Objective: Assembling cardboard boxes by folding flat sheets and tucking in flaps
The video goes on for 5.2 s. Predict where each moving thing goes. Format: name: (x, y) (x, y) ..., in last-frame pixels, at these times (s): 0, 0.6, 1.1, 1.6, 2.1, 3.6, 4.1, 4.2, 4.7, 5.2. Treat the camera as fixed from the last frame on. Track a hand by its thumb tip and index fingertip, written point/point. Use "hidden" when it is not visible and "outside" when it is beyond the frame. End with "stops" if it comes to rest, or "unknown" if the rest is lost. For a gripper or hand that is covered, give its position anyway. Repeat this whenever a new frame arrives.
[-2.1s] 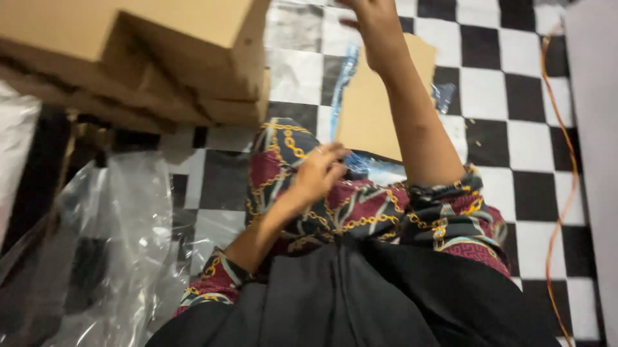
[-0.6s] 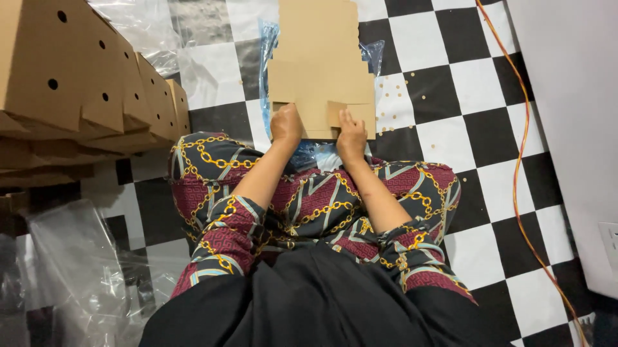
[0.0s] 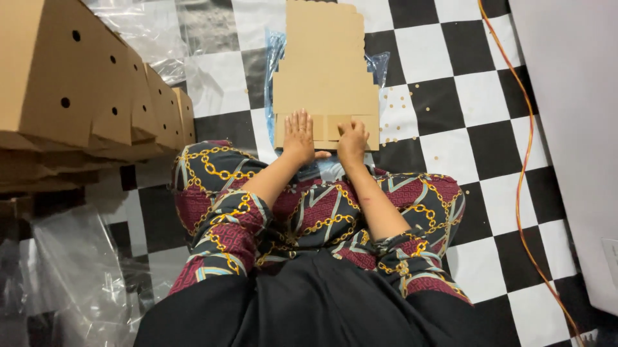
brown cardboard box blank with scalloped edge: (325, 79) (330, 81) (330, 79) (330, 72) (328, 74) (328, 86) (348, 76) (345, 85) stops
left hand: (331, 158)/(309, 118) (317, 132)/(321, 131) (314, 121)/(310, 109) (325, 119)/(325, 103) (331, 123)/(342, 109) (321, 140)/(325, 120) (337, 129)/(323, 141) (327, 118)/(316, 134) (329, 152)/(313, 114) (334, 151)/(325, 108)
right hand: (343, 129)/(341, 125) (363, 142)/(351, 122) (354, 122)/(360, 116) (346, 119)/(352, 105) (373, 116)/(391, 108) (347, 124)/(361, 112) (359, 105)/(369, 109) (362, 111)/(366, 113) (347, 124)/(362, 115) (350, 127)/(356, 117)

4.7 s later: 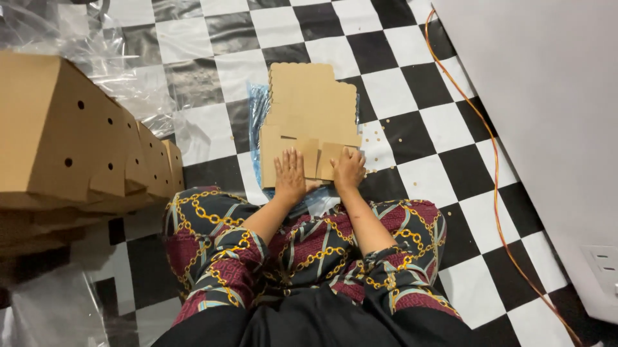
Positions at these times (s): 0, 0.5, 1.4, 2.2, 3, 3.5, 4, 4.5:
brown cardboard box blank with scalloped edge: (321, 130) (323, 128) (320, 138) (312, 146) stops
left hand: (317, 186)/(299, 153) (322, 186)/(310, 147) (307, 176)/(320, 162) (306, 188)/(316, 174) (291, 159)/(278, 146) (316, 172)/(297, 150) (289, 201)/(298, 154) (293, 176)/(305, 163)
right hand: (331, 160)/(344, 150) (334, 162)/(339, 153) (335, 166)/(341, 166) (341, 160)/(355, 151) (319, 167)/(333, 153) (320, 165)/(331, 152) (342, 160)/(330, 146) (341, 182)/(327, 163)

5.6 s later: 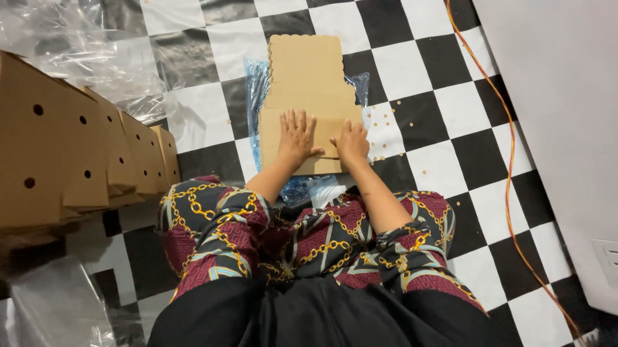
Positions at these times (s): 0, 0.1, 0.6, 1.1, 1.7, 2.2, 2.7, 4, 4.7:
brown cardboard box blank with scalloped edge: (320, 120) (322, 118) (313, 124) (314, 132) (315, 136) (316, 135) (311, 138) (315, 138) (315, 152)
left hand: (324, 153)/(314, 118) (326, 153)/(315, 117) (319, 168)/(323, 164) (319, 173)/(318, 155) (319, 141)/(315, 130) (315, 153)/(314, 131) (287, 128)/(279, 113) (292, 112)/(300, 102) (298, 113)/(299, 111)
right hand: (331, 139)/(349, 121) (335, 134)/(355, 118) (339, 130)/(357, 118) (338, 126)/(346, 110) (326, 115)/(329, 108) (322, 112)/(330, 113) (328, 122)/(342, 102) (333, 113)/(333, 90) (331, 114)/(332, 111)

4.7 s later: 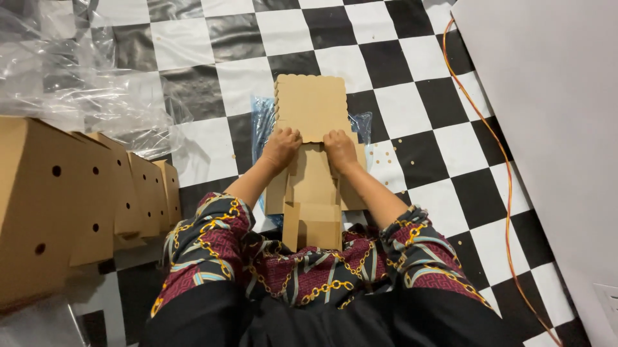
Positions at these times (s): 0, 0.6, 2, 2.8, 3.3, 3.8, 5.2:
brown cardboard box blank with scalloped edge: (313, 183) (310, 178) (313, 169) (312, 191) (310, 191) (312, 191) (293, 161)
left hand: (297, 144)/(298, 143) (295, 150)/(300, 137) (298, 162)/(292, 151) (284, 170)/(298, 166) (282, 174)/(290, 171) (302, 176)/(316, 170) (311, 185)/(309, 180)
right hand: (328, 146)/(329, 143) (325, 144)/(324, 140) (324, 166)/(333, 156) (335, 174)/(317, 165) (335, 175)/(323, 170) (334, 170)/(324, 169) (338, 192)/(338, 172)

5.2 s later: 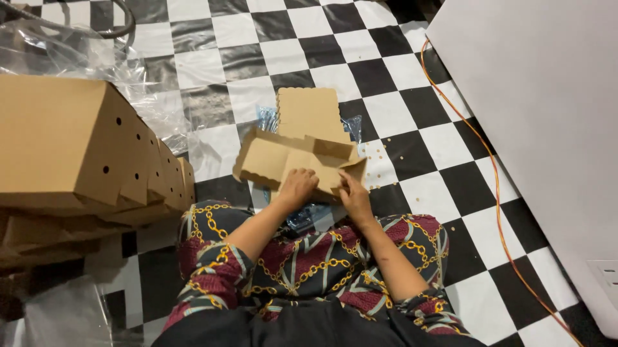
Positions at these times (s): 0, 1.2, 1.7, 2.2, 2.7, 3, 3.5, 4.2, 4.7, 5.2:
left hand: (317, 186)/(315, 182) (330, 182)/(326, 179) (336, 177)/(339, 174) (335, 177)/(335, 174) (335, 176)/(335, 171) (331, 169)/(332, 168) (332, 169)/(335, 166) (340, 188)/(338, 181) (339, 182)/(340, 183) (341, 183)/(342, 182)
right hand: (342, 189)/(340, 169) (345, 183)/(352, 181) (341, 172)/(342, 179) (342, 178)/(344, 181) (339, 177)/(343, 182) (337, 177)/(342, 181) (341, 174)/(343, 176) (338, 178)/(340, 185) (339, 178)/(341, 184) (340, 185)/(339, 186)

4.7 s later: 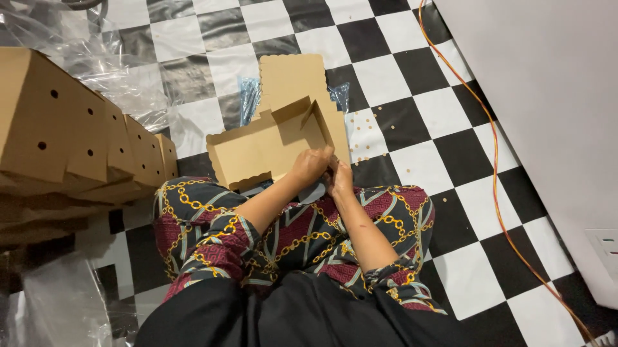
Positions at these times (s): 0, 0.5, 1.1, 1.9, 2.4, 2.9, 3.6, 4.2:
brown cardboard box blank with scalloped edge: (274, 145) (274, 145) (274, 147) (276, 143) (283, 128) (291, 131) (279, 139) (276, 146)
left hand: (325, 158)/(325, 159) (327, 159)/(328, 158) (324, 157)/(321, 155) (305, 174)/(300, 155) (283, 155)/(280, 152) (317, 157)/(309, 158) (311, 181)/(299, 169) (308, 168)/(302, 166)
right hand: (326, 154)/(328, 160) (328, 162)/(327, 162) (326, 159)/(341, 155) (325, 155)/(326, 152) (332, 151)/(334, 151) (323, 163)/(317, 157) (310, 164)/(313, 167) (312, 163)/(309, 155)

